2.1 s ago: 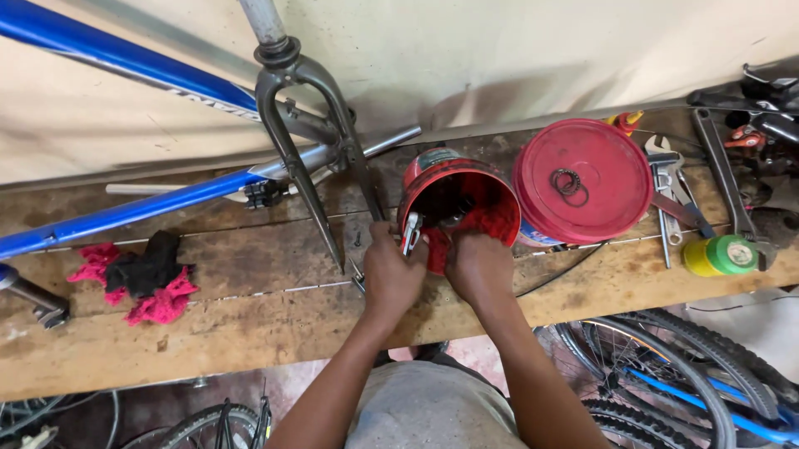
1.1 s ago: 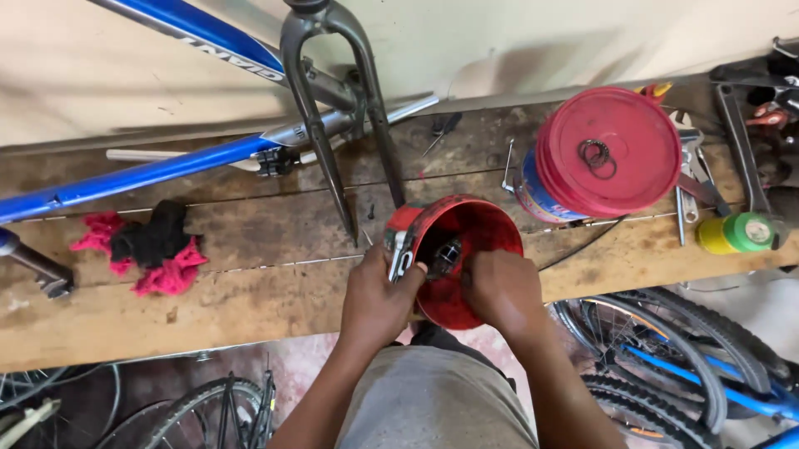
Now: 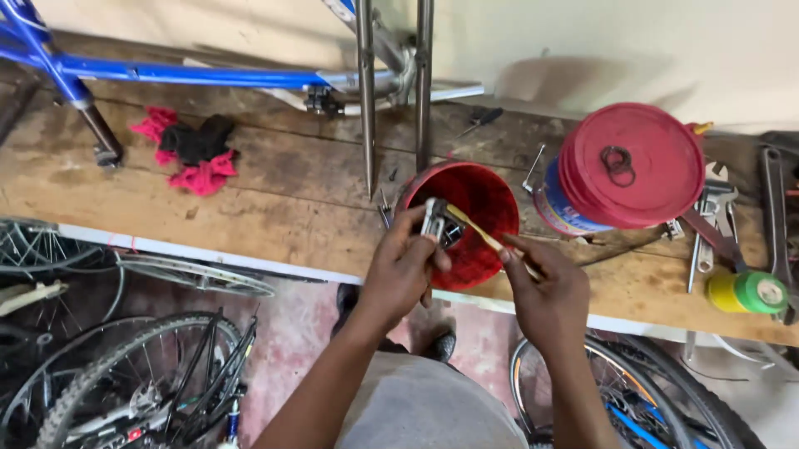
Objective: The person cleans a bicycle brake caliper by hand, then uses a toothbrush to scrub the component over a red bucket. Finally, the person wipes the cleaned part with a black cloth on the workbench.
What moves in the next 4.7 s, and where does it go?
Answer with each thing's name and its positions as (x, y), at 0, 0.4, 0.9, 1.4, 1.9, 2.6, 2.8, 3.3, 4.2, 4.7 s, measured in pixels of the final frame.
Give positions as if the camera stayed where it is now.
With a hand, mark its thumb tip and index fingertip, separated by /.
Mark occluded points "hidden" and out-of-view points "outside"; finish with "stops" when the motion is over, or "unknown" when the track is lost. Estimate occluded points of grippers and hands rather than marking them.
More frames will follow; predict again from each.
silver metal bicycle component (brake caliper): (434, 224) (448, 223) (457, 217) (460, 226) (459, 213) (453, 212) (440, 207) (443, 223) (460, 225) (459, 224)
yellow toothbrush: (483, 234) (490, 239) (485, 227) (488, 231) (485, 225) (492, 241) (467, 249) (478, 241) (501, 224) (487, 230)
left hand: (428, 237)/(436, 212) (441, 227)/(452, 209) (455, 227)/(456, 221) (460, 202)/(470, 215) (458, 205)/(465, 232) (450, 216)/(456, 201) (433, 211)/(443, 188) (434, 230)/(451, 199) (452, 225)/(463, 212) (449, 228)/(462, 214)
right hand: (503, 253)/(505, 234) (510, 262)/(507, 247) (500, 260)/(495, 230) (507, 266)/(499, 237) (502, 261)/(496, 235) (499, 268)/(498, 241) (477, 265)/(476, 264) (455, 260)/(454, 268) (532, 247)/(528, 231) (522, 248)/(516, 235)

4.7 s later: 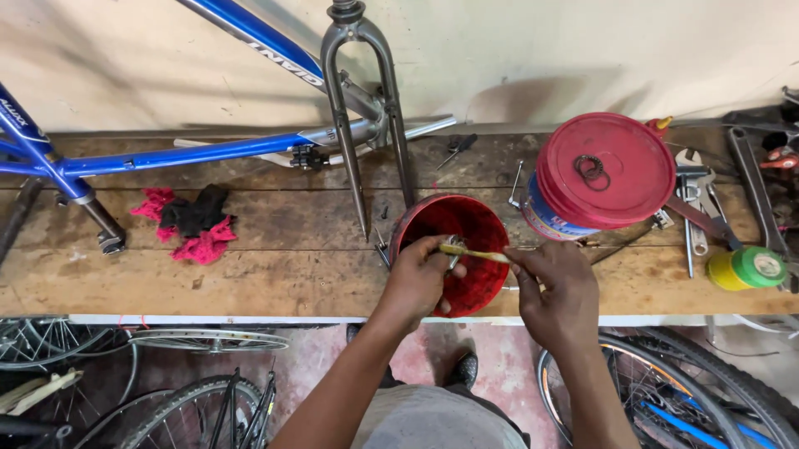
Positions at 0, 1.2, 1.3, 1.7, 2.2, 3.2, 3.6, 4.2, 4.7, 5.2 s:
silver metal bicycle component (brake caliper): (453, 252) (439, 246) (443, 245) (441, 242) (438, 237) (433, 246) (429, 243) (427, 247) (448, 245) (444, 245)
yellow toothbrush: (479, 254) (481, 258) (479, 257) (478, 259) (475, 262) (472, 272) (473, 266) (473, 255) (481, 253) (468, 256)
left hand: (444, 258)/(453, 241) (447, 279)/(438, 226) (450, 280)/(445, 226) (450, 277)/(441, 221) (436, 254)/(443, 218) (425, 268)/(423, 228) (423, 264)/(420, 227) (419, 250)/(422, 228) (443, 248)/(445, 239) (440, 251)/(450, 238)
right hand: (516, 265)/(507, 255) (514, 269)/(506, 260) (515, 270)/(506, 261) (512, 268)/(502, 260) (500, 282)/(489, 266) (492, 292)/(482, 280) (460, 275)/(462, 275) (498, 277)/(488, 259) (506, 282)/(501, 262) (492, 290)/(483, 267)

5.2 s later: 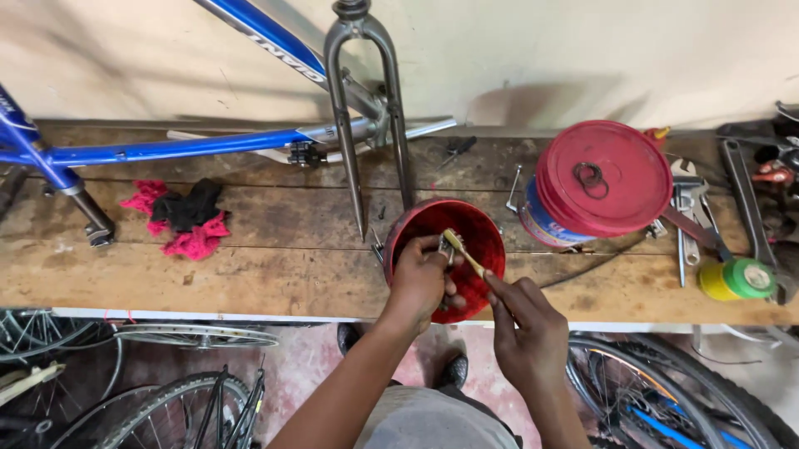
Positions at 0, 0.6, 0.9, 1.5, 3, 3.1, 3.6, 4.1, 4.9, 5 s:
yellow toothbrush: (472, 261) (465, 264) (462, 264) (467, 252) (477, 259) (471, 263) (475, 263) (478, 264) (497, 268) (490, 275)
left hand: (442, 254)/(452, 241) (438, 256)/(438, 236) (440, 257)/(436, 232) (444, 253)/(441, 231) (442, 263)/(438, 220) (438, 265)/(434, 220) (439, 271)/(435, 230) (445, 269)/(445, 229) (434, 252)/(440, 222) (434, 250)/(435, 220)
right hand: (494, 296)/(487, 273) (490, 301)/(481, 278) (486, 300)/(475, 279) (487, 287)/(478, 266) (500, 296)/(491, 274) (495, 304)/(485, 283) (501, 302)/(489, 282) (501, 304)/(489, 285) (516, 294)/(507, 273) (499, 304)/(493, 272)

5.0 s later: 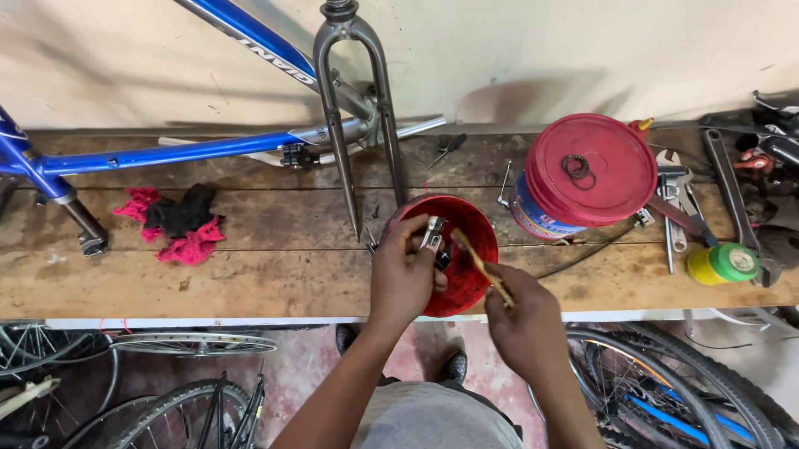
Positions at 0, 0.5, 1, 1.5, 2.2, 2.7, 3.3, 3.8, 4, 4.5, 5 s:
yellow toothbrush: (483, 268) (483, 264) (483, 259) (483, 253) (472, 253) (477, 247) stops
left hand: (428, 246)/(427, 217) (431, 246)/(427, 225) (428, 243)/(430, 225) (432, 249)/(442, 231) (433, 250)/(435, 231) (434, 244)/(439, 231) (434, 245)/(436, 237) (434, 244)/(436, 235) stops
right hand: (493, 296)/(486, 266) (441, 292)/(443, 282) (456, 284)/(456, 270) (507, 284)/(500, 268) (502, 285)/(488, 266) (513, 268)/(497, 256) stops

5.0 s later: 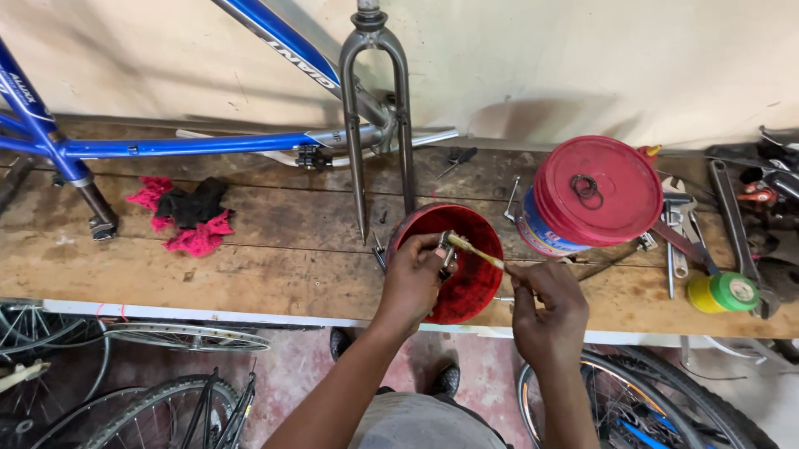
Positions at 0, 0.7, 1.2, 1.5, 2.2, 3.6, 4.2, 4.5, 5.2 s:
right hand: (522, 280)/(507, 270) (521, 284)/(504, 271) (523, 282)/(506, 271) (525, 281)/(512, 267) (524, 287)/(509, 274) (532, 287)/(522, 275) (528, 281)/(513, 268) (529, 283)/(510, 267) (528, 283)/(518, 269)

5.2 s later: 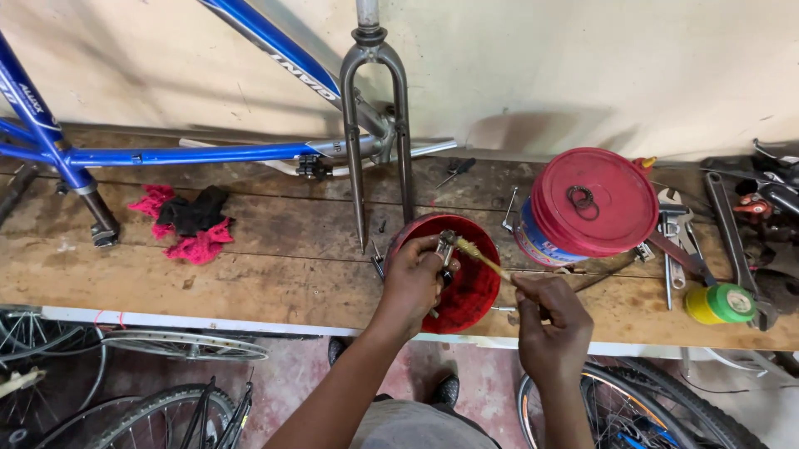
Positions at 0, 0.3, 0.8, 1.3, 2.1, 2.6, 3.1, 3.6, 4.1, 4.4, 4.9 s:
silver metal bicycle component (brake caliper): (446, 252) (444, 258) (442, 256) (433, 255) (429, 253) (436, 257) (442, 269) (445, 261) (446, 252) stops
yellow toothbrush: (489, 263) (482, 261) (486, 263) (472, 282) (488, 279) (501, 277) (485, 270) (477, 268) (468, 279) stops
left hand: (438, 257)/(444, 239) (440, 260)/(446, 242) (435, 260)/(442, 243) (425, 277)/(427, 245) (422, 272)/(428, 241) (449, 279)/(433, 241) (442, 288)/(456, 251) (437, 264)/(448, 255) (438, 260)/(449, 251) (441, 267)/(453, 254) (438, 261)/(446, 250)
right hand: (523, 291)/(513, 277) (513, 287)/(499, 274) (514, 290)/(507, 278) (487, 304)/(479, 291) (441, 305)/(443, 295) (523, 296)/(519, 289) (519, 294)/(507, 282) (500, 296)/(492, 280) (489, 314)/(480, 294) (486, 315)/(478, 298) (483, 316)/(474, 300)

